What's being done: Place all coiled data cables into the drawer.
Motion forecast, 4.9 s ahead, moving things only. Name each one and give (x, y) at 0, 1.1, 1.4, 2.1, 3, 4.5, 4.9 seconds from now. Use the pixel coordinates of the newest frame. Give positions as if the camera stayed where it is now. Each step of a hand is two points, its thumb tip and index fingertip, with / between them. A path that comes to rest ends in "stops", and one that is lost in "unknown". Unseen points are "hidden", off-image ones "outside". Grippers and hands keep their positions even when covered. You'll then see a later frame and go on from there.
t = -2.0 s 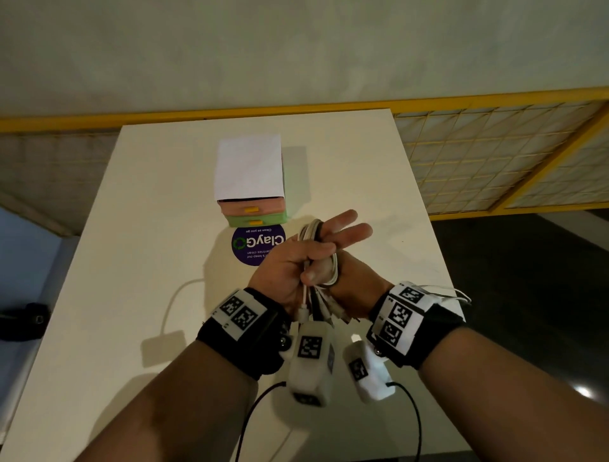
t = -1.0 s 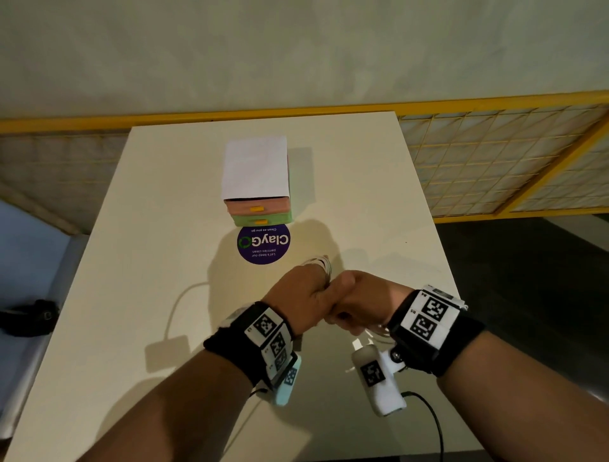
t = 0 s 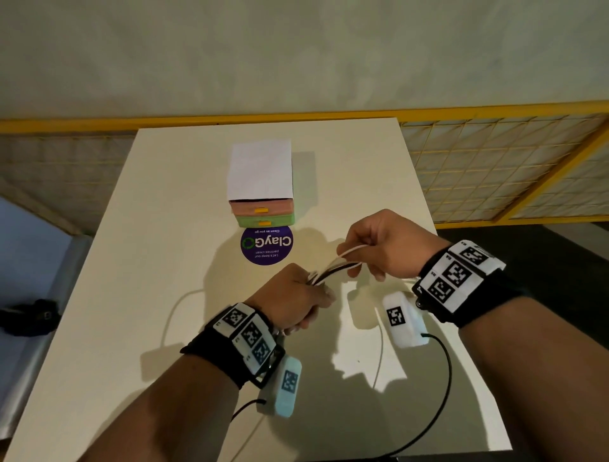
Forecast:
bundle of white and black data cables: (322, 276) (326, 282) (319, 275) (316, 268) (315, 237) (298, 215) (292, 220)
left hand: (328, 297)/(325, 307) (350, 300)/(359, 299) (344, 287)/(348, 289) (329, 255)/(331, 268) (312, 211)/(326, 243) (307, 228)/(297, 245) (279, 218)/(276, 237)
right hand: (335, 251)/(345, 261) (356, 234)/(361, 242) (363, 207)/(357, 221) (341, 215)/(338, 226) (355, 226)/(377, 241) (312, 228)/(309, 230) (350, 216)/(347, 210)

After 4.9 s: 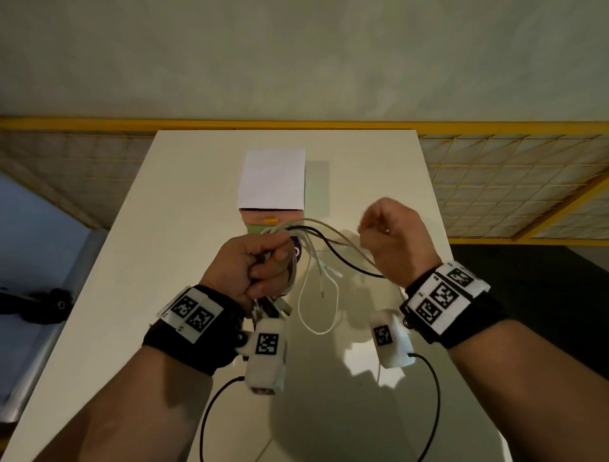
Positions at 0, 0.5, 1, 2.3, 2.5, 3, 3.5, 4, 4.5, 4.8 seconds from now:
bundle of white and black data cables: (299, 238) (305, 241) (300, 241) (288, 241) (292, 243) (288, 243) (276, 233) (276, 226) (286, 244) (284, 265)
left hand: (286, 235)/(281, 255) (290, 230)/(288, 253) (282, 221)/(280, 243) (268, 245)/(278, 257) (280, 252)/(293, 266) (267, 250)/(275, 258) (242, 230)/(254, 240) (261, 228)/(269, 241) (310, 239)/(312, 258) (258, 199)/(276, 228)
right hand: (361, 235)/(357, 229) (331, 273)/(344, 271) (307, 307)/(319, 274) (361, 245)/(373, 271) (370, 244)/(382, 266) (379, 236)/(371, 245) (407, 220)/(397, 223) (356, 267)/(350, 269) (300, 259)/(292, 241) (314, 268)/(315, 272)

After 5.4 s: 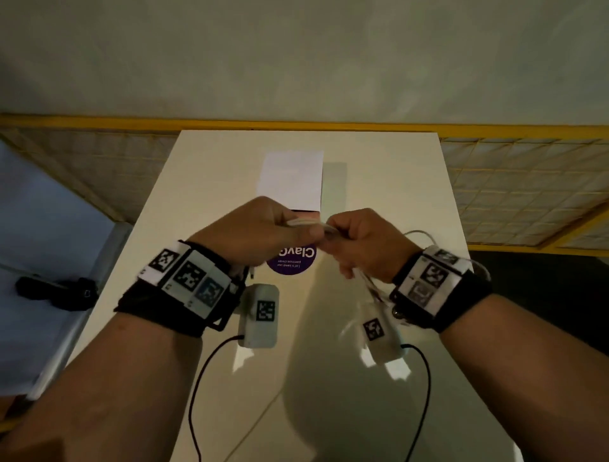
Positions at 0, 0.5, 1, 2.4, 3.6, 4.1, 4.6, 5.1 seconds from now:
bundle of white and black data cables: (314, 225) (319, 228) (427, 233) (410, 218) (392, 223) (380, 228) (396, 236) (381, 219)
left hand: (325, 226)/(307, 244) (285, 183)/(259, 215) (425, 175)/(393, 202) (359, 149)/(333, 190) (337, 144)/(321, 186) (321, 141)/(303, 187) (340, 147)/(314, 189) (350, 149)/(324, 188)
right hand: (309, 240)/(320, 254) (351, 238)/(330, 254) (434, 252)/(406, 261) (478, 263)/(463, 284) (457, 268)/(457, 279) (465, 287)/(464, 288) (480, 262)/(462, 252) (420, 263)/(398, 258)

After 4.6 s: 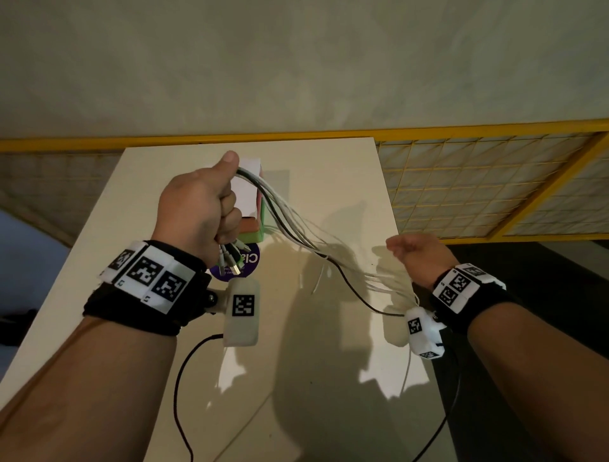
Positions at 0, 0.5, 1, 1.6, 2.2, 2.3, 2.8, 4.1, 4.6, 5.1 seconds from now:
bundle of white and black data cables: (293, 231) (287, 217) (286, 220) (291, 234) (270, 241) (266, 246) (247, 262) (254, 256) (251, 266) (224, 275)
left hand: (232, 153)/(205, 192) (236, 153)/(207, 190) (213, 168)/(184, 205) (211, 171)/(179, 213) (208, 188)/(179, 225) (203, 197)/(169, 233) (192, 228)/(171, 259) (247, 247)/(227, 278) (236, 253)/(213, 275) (229, 260)/(218, 269)
right hand: (400, 252)/(384, 244) (339, 256)/(320, 254) (359, 251)/(349, 248) (391, 226)/(386, 243) (344, 258)/(341, 236) (327, 262)/(321, 256) (350, 233)/(344, 240) (254, 206)/(264, 229) (313, 186)/(329, 205) (213, 280)/(193, 243)

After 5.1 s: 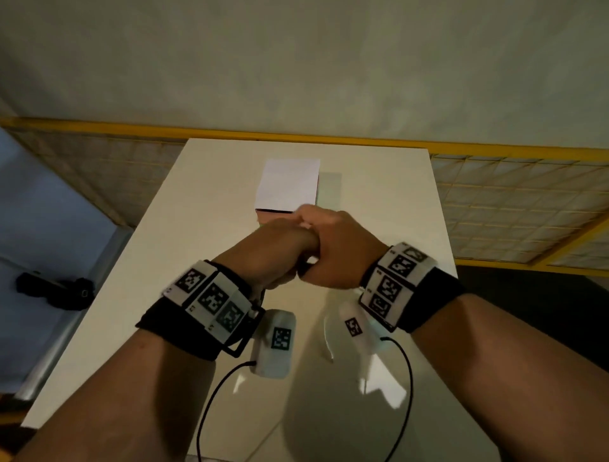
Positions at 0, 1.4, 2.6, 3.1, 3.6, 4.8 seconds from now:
bundle of white and black data cables: (306, 262) (306, 258) (320, 257) (313, 237) (324, 236) (322, 265)
left hand: (310, 249)/(307, 255) (313, 223)/(319, 227) (351, 261)/(353, 278) (335, 225)/(348, 198) (352, 239)/(344, 237) (349, 269)/(352, 280)
right hand: (294, 265)/(280, 229) (312, 271)/(311, 284) (333, 229)/(326, 237) unknown

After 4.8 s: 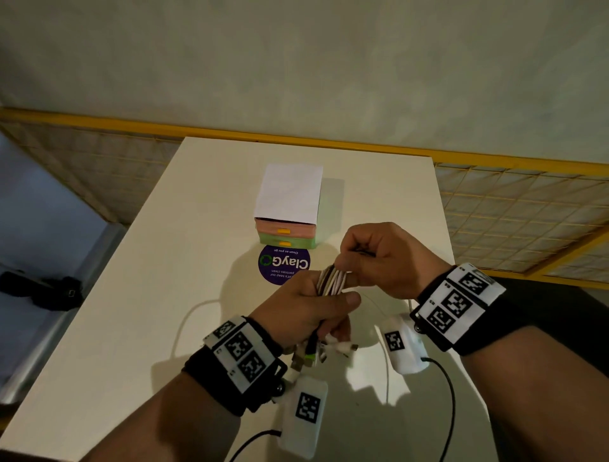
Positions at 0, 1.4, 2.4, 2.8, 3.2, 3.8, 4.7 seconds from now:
bundle of white and black data cables: (328, 289) (303, 265) (309, 271) (303, 257) (304, 257) (321, 282) (312, 286)
left hand: (358, 295)/(360, 306) (321, 278)/(322, 281) (333, 291)/(360, 257) (328, 268)/(339, 211) (332, 245)/(316, 208) (355, 309)/(317, 304) (325, 313)/(343, 304)
right hand: (334, 260)/(344, 265) (315, 308)/(328, 327) (343, 258)/(320, 260) (325, 275)/(316, 282) (317, 312)/(308, 318) (324, 340)/(319, 348) (335, 257)/(333, 260)

